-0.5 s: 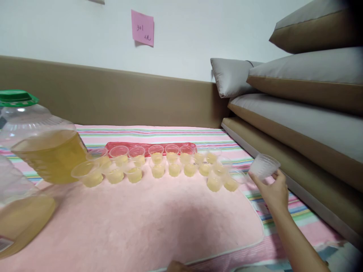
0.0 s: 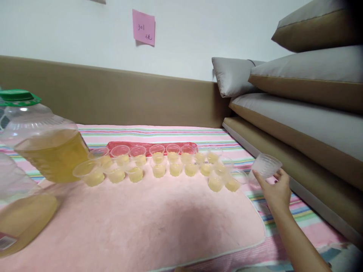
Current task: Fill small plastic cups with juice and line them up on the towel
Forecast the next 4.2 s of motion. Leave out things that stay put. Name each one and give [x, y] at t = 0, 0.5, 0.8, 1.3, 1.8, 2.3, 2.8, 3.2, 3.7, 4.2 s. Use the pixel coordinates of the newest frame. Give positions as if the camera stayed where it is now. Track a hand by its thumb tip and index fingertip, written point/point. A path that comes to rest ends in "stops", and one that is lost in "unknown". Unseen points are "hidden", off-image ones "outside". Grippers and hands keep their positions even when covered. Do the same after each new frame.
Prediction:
stack of clear plastic cups: [264, 168] [289, 166] [211, 182] [169, 204] [172, 207] [173, 207] [172, 205] [212, 188] [269, 162] [259, 168]
single empty clear plastic cup: hidden hidden hidden hidden [162, 203] [161, 203] [139, 189] [131, 191] [152, 202] [158, 203]
right hand: [254, 170]/[276, 167] [266, 176]/[309, 162] [203, 201]/[228, 172] [176, 217]/[185, 191] [178, 215]/[179, 198] [178, 215]/[178, 200] [179, 215]/[180, 198] [205, 201]/[227, 180] [254, 167]/[291, 158] [249, 172]/[276, 166]

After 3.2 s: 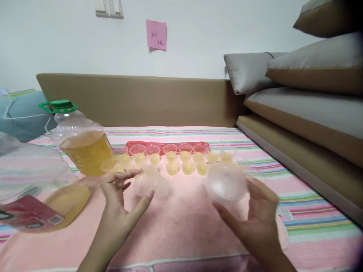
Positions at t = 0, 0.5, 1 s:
stack of clear plastic cups: [226, 184] [291, 161] [279, 168]
single empty clear plastic cup: [150, 183] [167, 195] [173, 196]
left hand: [150, 189]/[129, 179] [169, 201]/[156, 183] [174, 203]/[161, 183]
right hand: [219, 196]/[242, 176] [273, 166]/[320, 157] [268, 172]/[301, 167]

